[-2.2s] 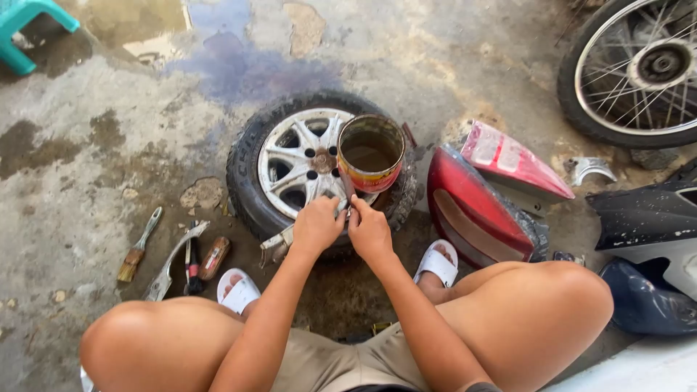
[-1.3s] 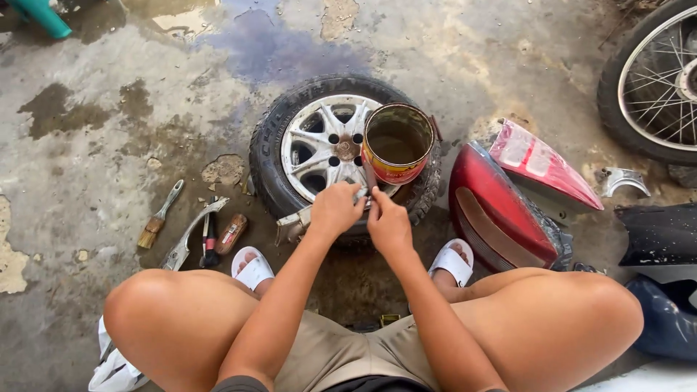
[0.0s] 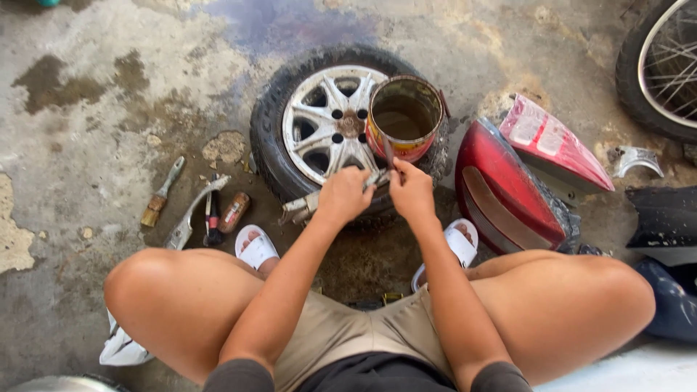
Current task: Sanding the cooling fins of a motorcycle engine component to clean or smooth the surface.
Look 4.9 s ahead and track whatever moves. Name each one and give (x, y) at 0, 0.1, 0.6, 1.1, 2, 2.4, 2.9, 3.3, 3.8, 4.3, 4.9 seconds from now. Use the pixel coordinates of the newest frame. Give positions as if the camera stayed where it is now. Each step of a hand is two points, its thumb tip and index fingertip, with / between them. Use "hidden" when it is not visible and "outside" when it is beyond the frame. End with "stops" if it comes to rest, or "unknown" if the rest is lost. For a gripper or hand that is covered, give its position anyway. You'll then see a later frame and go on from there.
finned metal engine cover: (317, 200) (312, 202) (286, 136) (275, 106) (251, 79) (266, 84) (279, 75) (299, 92) (285, 92) (302, 107) (299, 99)
brown sandpaper wrapped around a thin tool: (389, 154) (394, 152) (413, 103) (399, 57) (371, 63) (339, 96) (337, 102) (302, 132) (300, 122) (292, 114) (300, 116)
left hand: (370, 188)/(367, 179) (366, 182)/(362, 171) (296, 139)/(283, 118) (218, 58)/(247, 79) (112, 26)/(166, 109) (154, 35)/(188, 104) (154, 36)/(196, 92) (209, 38)/(237, 104) (225, 34)/(247, 102) (232, 47)/(261, 105) (236, 43)/(264, 99)
right hand: (395, 174)/(394, 161) (404, 168)/(402, 157) (435, 128)/(431, 104) (416, 76)/(414, 60) (400, 94)/(386, 79) (379, 120)/(362, 112) (379, 127)/(357, 120) (352, 146)/(314, 123) (304, 179)/(304, 102) (298, 153)/(294, 103) (313, 160)/(306, 116)

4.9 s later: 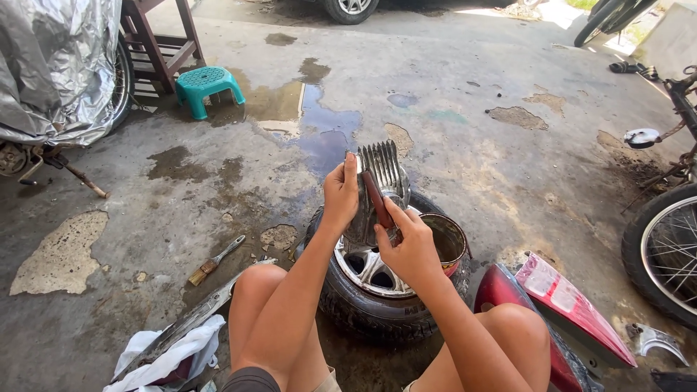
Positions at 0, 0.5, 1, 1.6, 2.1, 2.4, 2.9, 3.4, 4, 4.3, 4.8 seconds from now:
finned metal engine cover: (376, 192) (376, 197) (380, 197) (381, 206) (383, 197) (386, 203) (370, 278) (381, 304) (390, 303) stops
brown sandpaper wrapped around a thin tool: (377, 199) (376, 199) (375, 191) (375, 191) (390, 202) (384, 213) (378, 268) (376, 294) (378, 305) (378, 305) (377, 299)
left hand: (352, 156)/(354, 188) (354, 158)/(360, 189) (351, 159)/(353, 193) (349, 163)/(354, 197) (343, 156)/(346, 190) (345, 160)/(344, 194) (349, 237)/(350, 258) (355, 267)/(360, 285) (365, 270)/(364, 269) (381, 316)/(363, 267) (385, 329)/(362, 272)
right hand: (377, 228)/(381, 200) (393, 231)/(387, 205) (393, 232)/(383, 198) (389, 232)/(381, 200) (414, 242)/(401, 209) (404, 251)/(394, 220) (394, 287)/(383, 277) (392, 317)/(386, 304) (394, 331)/(389, 315) (394, 330)/(390, 314) (388, 329)/(387, 307)

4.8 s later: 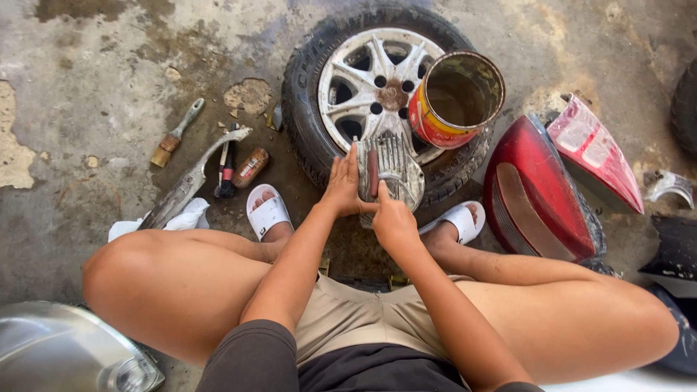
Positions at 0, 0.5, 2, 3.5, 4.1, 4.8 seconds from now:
brown sandpaper wrapped around a thin tool: (372, 174) (372, 162) (373, 168) (373, 189) (371, 163) (375, 188)
left hand: (382, 208)/(354, 141) (373, 204)/(350, 149) (385, 213)/(355, 159) stops
right hand: (385, 208)/(384, 182) (384, 194)/(384, 170) (382, 202)/(383, 174) (387, 223)/(384, 196) (381, 194)/(381, 170) (386, 223)/(386, 196)

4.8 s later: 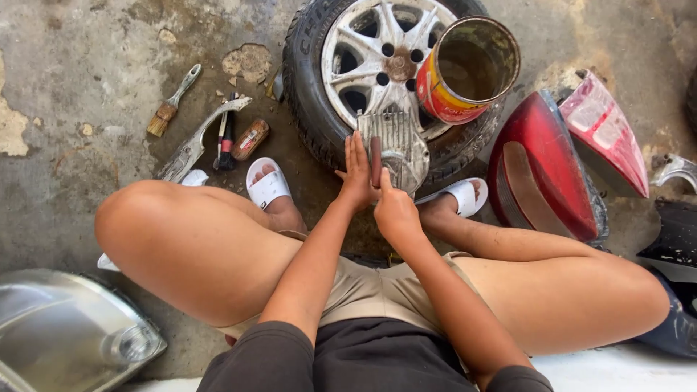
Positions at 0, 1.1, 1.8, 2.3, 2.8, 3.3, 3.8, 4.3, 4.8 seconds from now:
finned metal engine cover: (392, 152) (395, 144) (396, 145) (393, 147) (395, 148) (392, 144) (389, 151) (384, 148) (375, 164)
brown sandpaper wrapped around a thin tool: (376, 161) (373, 141) (373, 137) (377, 142) (380, 143) (391, 141) (391, 143) (419, 132) (408, 150)
left hand: (382, 188)/(358, 131) (387, 182)/(356, 132) (389, 185)/(357, 129) (392, 184)/(358, 130) (391, 182)/(358, 130) (396, 185)/(353, 129) (402, 185)/(355, 129) (418, 168)/(353, 128) (393, 172)/(370, 103)
right hand: (386, 198)/(387, 170) (386, 174)/(386, 143) (389, 164)/(386, 138) (394, 164)/(389, 151) (397, 169)/(391, 157) (404, 168)/(397, 156) (407, 166)/(401, 154) (436, 152)/(425, 146) (418, 161)/(412, 164)

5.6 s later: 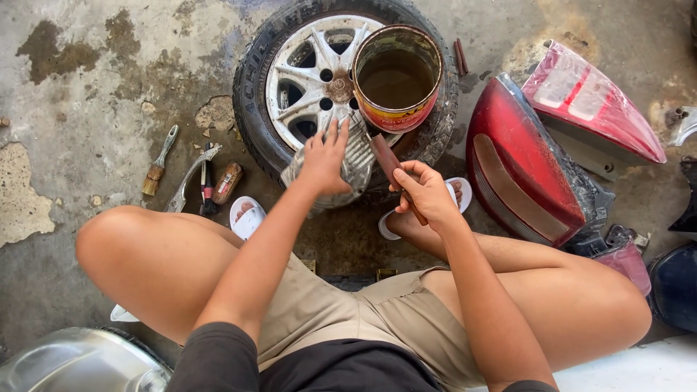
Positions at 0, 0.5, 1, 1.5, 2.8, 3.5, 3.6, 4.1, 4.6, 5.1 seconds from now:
finned metal engine cover: (330, 166) (313, 159) (313, 159) (313, 159) (313, 159) (313, 159) (313, 159) (322, 159) (324, 158) (325, 171)
brown sandpaper wrapped around a thin tool: (387, 161) (385, 152) (358, 139) (349, 140) (362, 144) (364, 173) (362, 171) (374, 168) (375, 168) (360, 172)
left hand: (347, 189)/(346, 118) (371, 146)/(366, 153) (361, 135)/(357, 142) (363, 133)/(351, 141) (374, 132)/(370, 150) (372, 159)/(369, 176) (367, 157)/(368, 177) (349, 184)/(320, 131) (350, 186)/(324, 133) (339, 201)/(334, 144)
right hand: (400, 171)/(396, 171) (399, 158)/(391, 162) (388, 167)/(392, 164) (377, 181)/(373, 180) (384, 189)/(382, 156) (381, 197)/(373, 178) (379, 196)/(371, 179) (375, 190)/(365, 175) (379, 188)/(367, 176) (372, 191)/(362, 182)

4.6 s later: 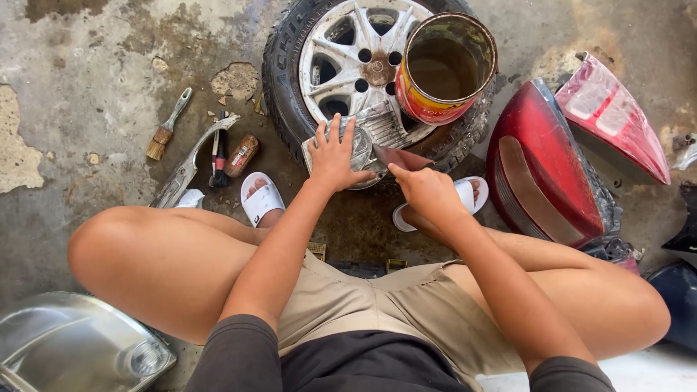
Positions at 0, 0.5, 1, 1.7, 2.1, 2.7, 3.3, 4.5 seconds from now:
finned metal engine cover: (354, 145) (353, 158) (353, 160) (352, 161) (352, 160) (355, 157) stops
brown sandpaper wrapped around a thin tool: (400, 160) (387, 163) (383, 154) (379, 150) (388, 153) (387, 152) stops
left hand: (372, 176)/(351, 119) (359, 190)/(360, 131) (360, 191)/(360, 133) stops
right hand: (402, 181)/(391, 167) (396, 184)/(386, 173) (392, 174)/(383, 160) (393, 166)/(380, 152) (406, 179)/(387, 156) (402, 179)/(388, 152) (405, 178)/(392, 149) (402, 170)/(387, 150)

